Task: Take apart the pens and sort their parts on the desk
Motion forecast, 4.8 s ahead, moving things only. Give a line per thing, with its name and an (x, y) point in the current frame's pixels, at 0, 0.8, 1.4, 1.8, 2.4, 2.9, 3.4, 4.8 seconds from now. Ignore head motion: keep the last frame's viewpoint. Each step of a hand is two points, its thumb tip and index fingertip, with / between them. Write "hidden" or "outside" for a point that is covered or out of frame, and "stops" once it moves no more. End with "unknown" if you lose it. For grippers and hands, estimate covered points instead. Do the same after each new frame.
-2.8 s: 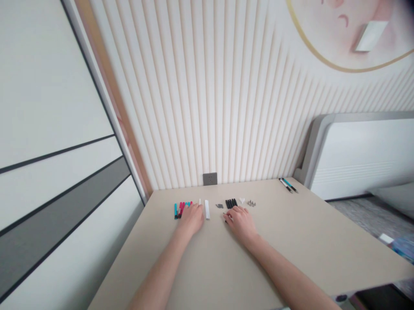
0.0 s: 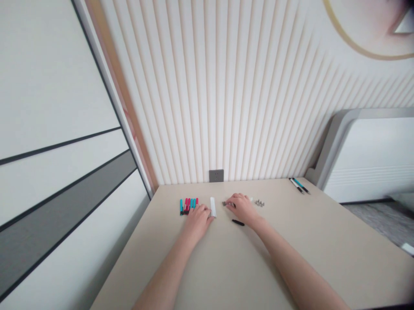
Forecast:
white pen barrel with black clip: (295, 184) (295, 184) (295, 184) (295, 184) (295, 184) (295, 184) (296, 185) (219, 210)
black pen grip section: (238, 222) (246, 207) (249, 203) (245, 202) stops
black pen grip section: (300, 189) (300, 189) (300, 189) (300, 189) (300, 189) (300, 189) hidden (233, 208)
right hand: (229, 206)/(227, 206) (245, 208)/(242, 205) (250, 205)/(248, 204) (250, 208)/(246, 205) (248, 206)/(244, 203) (253, 203)/(248, 198) (306, 193)/(304, 193) (239, 207)/(236, 207)

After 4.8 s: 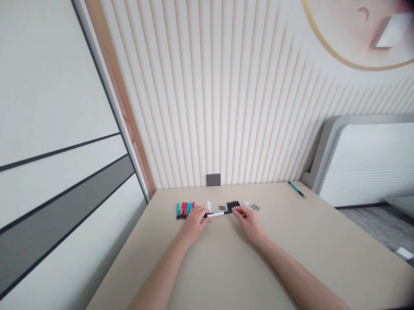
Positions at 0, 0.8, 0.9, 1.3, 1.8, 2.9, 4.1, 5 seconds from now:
small metal pen tip: hidden hidden hidden hidden hidden hidden (250, 200) (261, 209)
right hand: (234, 211)/(232, 211) (235, 210)/(236, 219) (235, 210)/(235, 218) (236, 208)/(237, 220) (237, 210)/(236, 217) (235, 212)/(233, 215) (252, 202)/(249, 202) (263, 211)/(259, 203)

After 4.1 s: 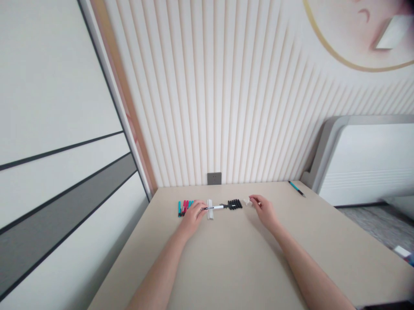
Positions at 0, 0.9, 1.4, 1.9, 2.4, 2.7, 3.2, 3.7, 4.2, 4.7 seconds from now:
white pen barrel with black clip: (215, 208) (214, 207) (216, 210) (218, 214) (217, 213) (208, 211) (213, 218) stops
black pen grip section: (228, 206) (227, 206) (230, 209) (230, 214) (228, 214) (218, 214) (226, 216) (223, 214) (225, 218) (223, 218)
small metal pen tip: (250, 197) (261, 206) hidden hidden hidden hidden hidden hidden hidden hidden
left hand: (206, 210)/(209, 209) (206, 210)/(209, 210) (208, 212)/(211, 212) (210, 216)/(213, 216) (208, 213)/(212, 212) (197, 211)/(202, 207) (205, 220)/(206, 221) (204, 219)/(206, 216) stops
right hand: (252, 199)/(248, 199) (263, 209)/(259, 201) (238, 209)/(233, 208) (235, 214)/(232, 218) (233, 216)/(230, 218) (222, 214)/(221, 221) (227, 217)/(224, 216) (225, 217)/(223, 216) (224, 219)/(222, 213) (224, 218)/(221, 220)

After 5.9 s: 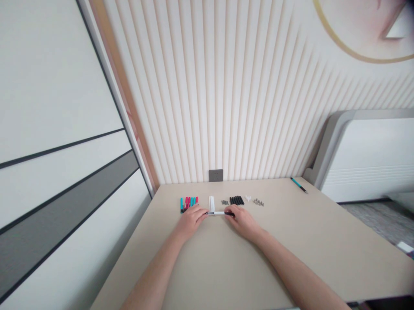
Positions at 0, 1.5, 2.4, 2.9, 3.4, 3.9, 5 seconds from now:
white pen barrel with black clip: (215, 213) (213, 218) (204, 207) (203, 204) (203, 206) (204, 205) (212, 216)
left hand: (207, 216)/(210, 213) (210, 219)/(211, 219) (202, 209)/(203, 208) (200, 208)/(202, 205) (202, 208)/(203, 206) (201, 208)/(203, 205) (210, 215)/(211, 210)
right hand: (227, 216)/(225, 214) (222, 223)/(222, 224) (226, 217)/(225, 219) (230, 211)/(227, 213) (252, 200)/(250, 201) (252, 201)/(250, 200) (216, 226)/(219, 227)

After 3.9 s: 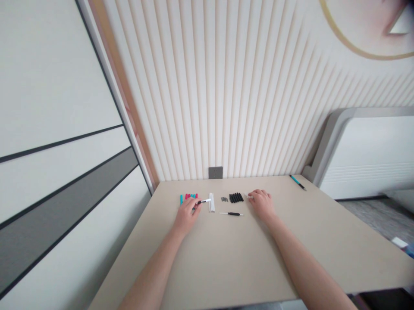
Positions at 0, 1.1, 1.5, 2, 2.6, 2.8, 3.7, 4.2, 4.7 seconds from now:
white pen barrel with black clip: (203, 201) (211, 212) (211, 214) (212, 212) (188, 195) (177, 192) (175, 201) (177, 199) (179, 201)
left hand: (201, 205)/(203, 202) (209, 212)/(211, 206) (207, 209)/(207, 204) (212, 216)/(211, 201) (188, 198)/(188, 194) (177, 196)/(178, 193) (176, 204)/(179, 201) stops
right hand: (251, 198)/(249, 196) (215, 222)/(218, 223) (215, 224)/(218, 224) (213, 226)/(217, 226) (228, 210)/(225, 209) (232, 209)/(230, 210) (231, 215)/(230, 217) stops

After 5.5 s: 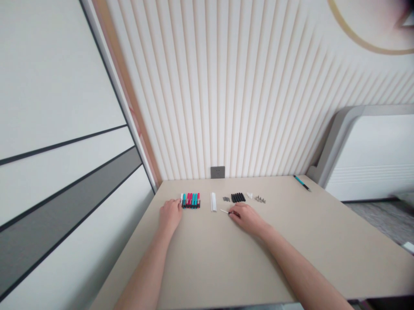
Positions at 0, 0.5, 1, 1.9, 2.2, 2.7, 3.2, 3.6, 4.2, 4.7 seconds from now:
thin white ink refill: (224, 210) (225, 211) (225, 210) (219, 213) (217, 211) (216, 210) (216, 212) (220, 198) stops
left hand: (179, 204)/(181, 202) (183, 203)/(182, 202) (184, 203)/(183, 200) (218, 217)/(222, 214) (210, 211)/(213, 211) (208, 209)/(210, 210) (210, 209)/(211, 210) (208, 210)/(214, 204) (213, 215)/(218, 211) (213, 215)/(218, 211)
right hand: (231, 213)/(230, 216) (231, 213)/(230, 216) (232, 214)/(229, 216) (224, 215)/(220, 215) (227, 213)/(222, 212) (231, 211)/(228, 213) (224, 216)/(225, 218) (226, 207)/(228, 212) (222, 211)/(221, 213) (221, 211)/(217, 210)

